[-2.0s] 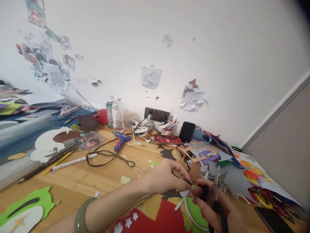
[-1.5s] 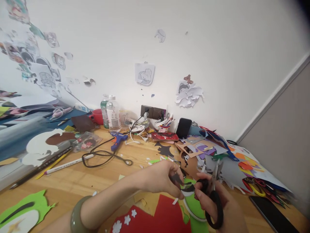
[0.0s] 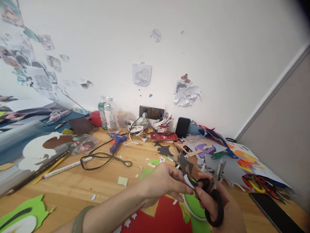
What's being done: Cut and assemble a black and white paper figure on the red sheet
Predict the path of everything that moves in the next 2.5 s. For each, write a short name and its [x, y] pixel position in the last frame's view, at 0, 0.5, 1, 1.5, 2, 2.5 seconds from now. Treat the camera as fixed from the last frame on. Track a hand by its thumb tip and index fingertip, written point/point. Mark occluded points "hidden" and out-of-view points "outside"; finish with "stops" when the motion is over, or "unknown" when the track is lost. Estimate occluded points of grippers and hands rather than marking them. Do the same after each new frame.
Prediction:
black-handled scissors: [214, 186] [212, 189] [211, 188] [210, 189] [210, 189] [205, 186]
jagged black paper piece: [186, 166] [185, 166] [185, 168] [185, 168] [183, 167] [181, 159]
small white paper piece: [188, 181] [185, 178] [185, 180] [185, 180] [183, 175] [181, 170]
left hand: [194, 194]/[194, 189] [192, 189]/[189, 190] [190, 191]/[191, 190] [190, 188]/[186, 190] [193, 188]/[190, 190] [187, 180]/[185, 181]
right hand: [194, 186]/[199, 176] [192, 186]/[196, 175] [192, 188]/[197, 178] [192, 187]/[197, 177] [193, 187]/[196, 178] [192, 187]/[189, 179]

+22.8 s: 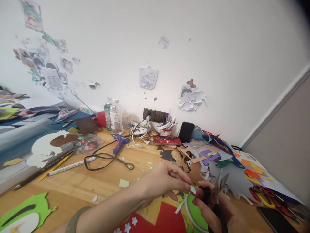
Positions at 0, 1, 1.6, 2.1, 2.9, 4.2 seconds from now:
small white paper piece: [193, 190] [197, 195] [197, 194] [197, 195] hidden hidden
left hand: [192, 190]/[192, 185] [196, 193]/[199, 193] [198, 194]/[198, 193] [199, 196]/[198, 194] [197, 196]/[196, 198] [170, 170]/[178, 170]
right hand: [196, 199]/[198, 186] [197, 199]/[201, 184] [199, 198]/[201, 184] [198, 197]/[200, 184] [196, 198]/[200, 185] [202, 195]/[206, 184]

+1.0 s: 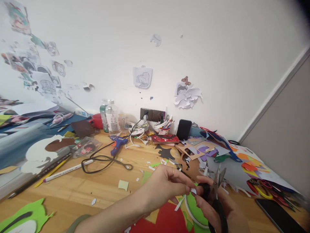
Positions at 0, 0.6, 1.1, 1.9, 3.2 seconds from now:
left hand: [193, 189]/[196, 189] [194, 190]/[195, 189] [195, 192]/[195, 190] [194, 192]/[194, 194] [167, 169]/[176, 167]

